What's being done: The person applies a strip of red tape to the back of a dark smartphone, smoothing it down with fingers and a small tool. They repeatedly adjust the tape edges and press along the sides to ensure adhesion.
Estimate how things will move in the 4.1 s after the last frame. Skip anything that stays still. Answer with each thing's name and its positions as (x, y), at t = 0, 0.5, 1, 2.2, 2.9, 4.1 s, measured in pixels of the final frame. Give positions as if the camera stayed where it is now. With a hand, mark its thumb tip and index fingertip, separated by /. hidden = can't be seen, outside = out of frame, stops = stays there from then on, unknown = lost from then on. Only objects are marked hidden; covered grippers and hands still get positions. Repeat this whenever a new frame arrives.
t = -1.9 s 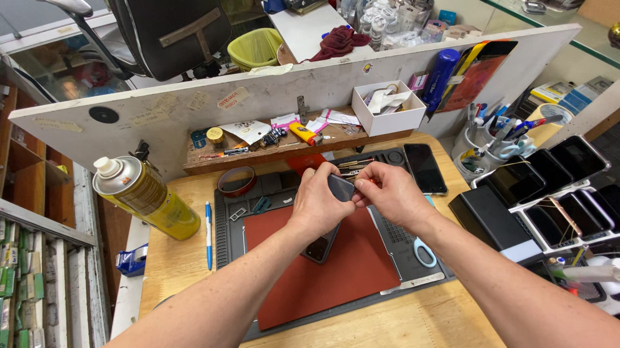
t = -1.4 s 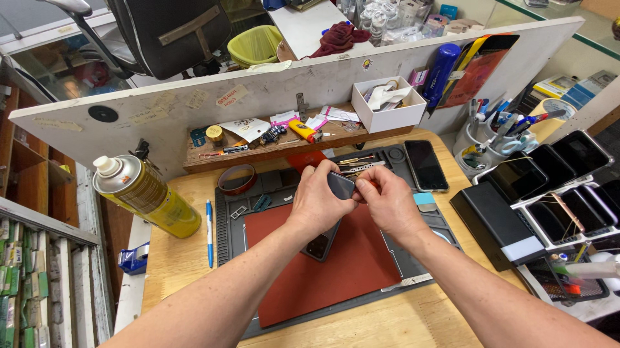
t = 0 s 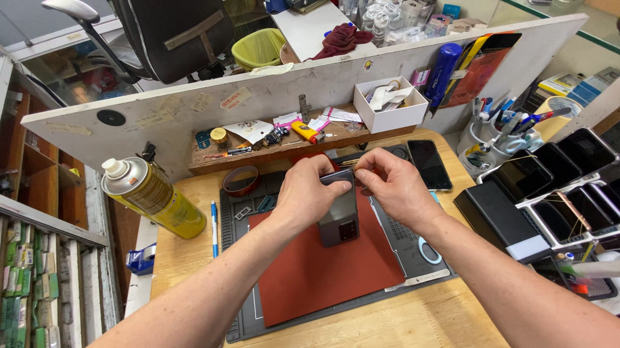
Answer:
dark gray smartphone: (338, 208) (338, 210) (338, 234) (325, 237) (325, 236) (326, 206)
small red tape strip: hidden hidden (347, 185) (323, 195) (323, 192) (360, 172)
small white dropper bottle: hidden hidden (381, 183) (338, 187) (340, 186) (383, 181)
left hand: (347, 187)/(330, 182) (346, 167)/(349, 173) (324, 182)/(330, 188) (298, 189)/(307, 193) (297, 189)/(305, 194) (336, 169)/(331, 174)
right hand: (357, 172)/(357, 174) (361, 169)/(358, 165) (376, 196)/(387, 171) (340, 177)/(341, 188) (343, 172)/(340, 186) (382, 191)/(392, 173)

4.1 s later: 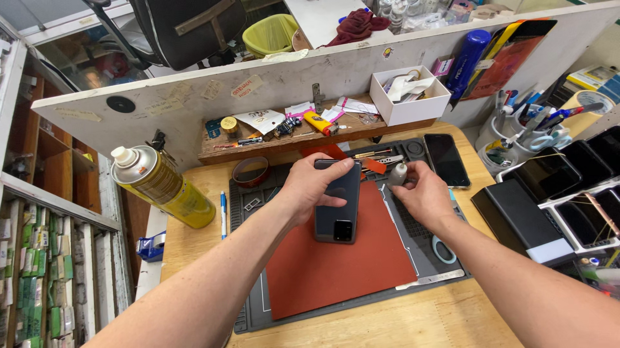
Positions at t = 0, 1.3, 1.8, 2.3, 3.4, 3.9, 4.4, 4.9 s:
left hand: (349, 162)/(344, 168) (356, 171)/(352, 180) stops
right hand: (396, 187)/(406, 168) (374, 170)/(369, 175) (374, 172)/(373, 179) (370, 173)/(371, 179) (371, 177)/(373, 185) (370, 179)/(372, 187) (370, 183)/(372, 191) (366, 193)/(370, 201)

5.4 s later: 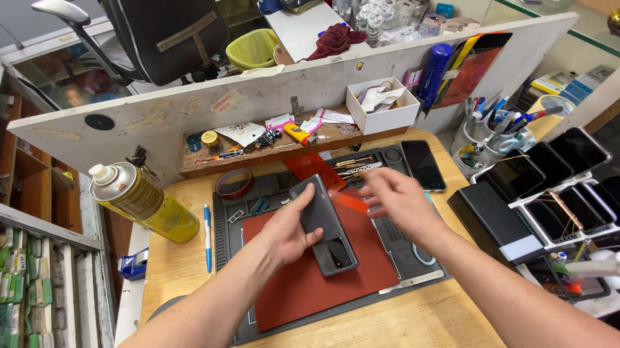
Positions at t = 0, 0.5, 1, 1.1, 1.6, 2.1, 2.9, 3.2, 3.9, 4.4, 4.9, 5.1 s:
dark gray smartphone: (325, 226) (322, 236) (324, 235) (324, 234) (323, 235) (323, 236) (314, 247) (321, 232) (321, 241) (326, 242) (323, 239) (325, 237)
small red tape strip: (350, 201) (343, 208) (329, 202) (329, 202) (327, 203) (340, 205) (328, 217) (325, 195) (319, 200) hidden hidden hidden
small white dropper bottle: (376, 180) (377, 182) (349, 197) (348, 200) (346, 204) (348, 195) (375, 182) (375, 184) (368, 186) (362, 187) stops
left hand: (310, 186)/(322, 192) (301, 198)/(315, 204) (301, 197)/(313, 208) (300, 197)/(310, 207) (300, 197)/(310, 207) (300, 196)/(312, 207) (294, 219)/(297, 214) (293, 222)/(297, 211) (288, 203)/(293, 217) (291, 209)/(295, 215) (301, 229)/(297, 223) (305, 227)/(298, 225)
right hand: (374, 177)/(366, 177) (365, 191)/(375, 175) (342, 206)/(346, 190) (342, 208)/(346, 194) (337, 207)/(348, 200) (346, 189)/(348, 191) (373, 188)/(379, 178) (370, 194)/(377, 180) (345, 197)/(341, 187) (298, 217)/(303, 216) stops

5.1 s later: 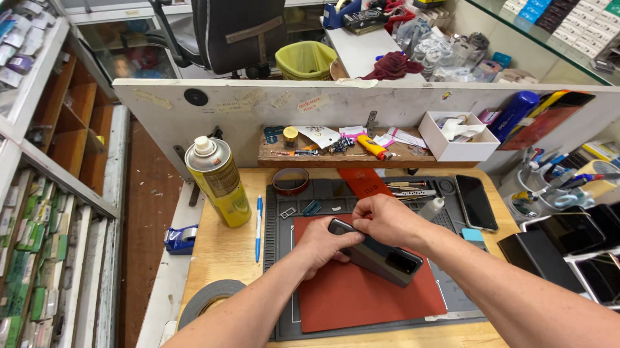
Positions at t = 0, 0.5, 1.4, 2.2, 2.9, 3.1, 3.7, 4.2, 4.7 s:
dark gray smartphone: (376, 253) (378, 256) (379, 258) (377, 260) (378, 262) (378, 262) (379, 256) (378, 255) (388, 259)
small red tape strip: hidden hidden hidden (377, 226) (357, 215) hidden hidden hidden (416, 230)
left hand: (360, 237)/(351, 234) (362, 239)/(354, 235) (365, 241)/(355, 236) (365, 243)/(355, 237) (365, 241)/(358, 233) (367, 241)/(361, 231) (364, 241)/(356, 231) (365, 236)/(354, 231) (401, 239)/(376, 227)
right hand: (355, 224)/(360, 225) (361, 229)/(365, 228) (371, 236)/(378, 236) (365, 231)/(371, 231) (348, 219)/(354, 221) (346, 221)/(352, 222) (353, 222)/(358, 225) (360, 221)/(364, 228) (402, 228)/(400, 234)

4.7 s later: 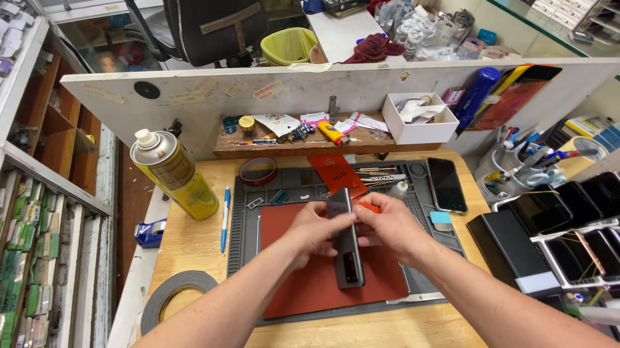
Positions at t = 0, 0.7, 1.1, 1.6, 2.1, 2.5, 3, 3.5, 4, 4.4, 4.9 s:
dark gray smartphone: (346, 239) (352, 230) (346, 225) (346, 223) (346, 223) (342, 220) (345, 226) (332, 226) (349, 239) (340, 240) (324, 235)
small red tape strip: (368, 206) (365, 215) (363, 219) hidden hidden hidden (371, 223) (349, 226) (336, 232) hidden hidden
small white dropper bottle: (397, 190) (397, 190) (397, 190) (397, 190) (397, 190) (397, 190) (397, 190) (397, 190) (392, 190) (354, 217) (351, 238)
left hand: (354, 217)/(334, 209) (365, 269)/(335, 211) (350, 260)/(331, 213) (354, 259)/(331, 212) (353, 258)/(331, 211) (351, 255)/(335, 212) (359, 264)/(334, 210) (327, 232)/(331, 208) (310, 241)/(324, 225) (305, 243)/(317, 223) (304, 242)/(316, 222)
right hand: (355, 206)/(354, 212) (371, 212)/(368, 217) (362, 206)/(360, 210) (359, 210)/(362, 218) (358, 216)/(362, 223) (365, 209)/(363, 217) (346, 228)/(347, 226) (349, 238)/(354, 230) (391, 202)/(395, 181) (357, 229)/(350, 205) (354, 248)/(345, 229)

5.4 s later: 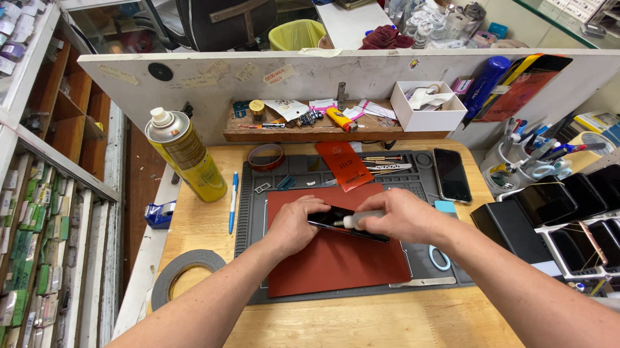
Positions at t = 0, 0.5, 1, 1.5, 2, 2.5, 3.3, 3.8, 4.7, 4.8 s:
dark gray smartphone: (341, 223) (342, 211) (334, 214) (339, 216) (348, 210) stops
small red tape strip: hidden (345, 176) (358, 183) hidden hidden hidden hidden (378, 224) (367, 223) hidden
small white dropper bottle: (364, 219) (417, 184) (405, 181) stops
left hand: (315, 227)/(328, 208) (321, 207)/(323, 200) (319, 188)/(320, 186) (349, 186)/(329, 162) (356, 249)/(340, 199) (357, 245)/(337, 199) stops
right hand: (361, 221)/(359, 215) (411, 189)/(420, 177) (415, 183)/(425, 161) (358, 198)/(356, 206) (366, 198)/(364, 204) (360, 196)/(364, 208) (357, 199)/(365, 210) (357, 204)/(361, 214) stops

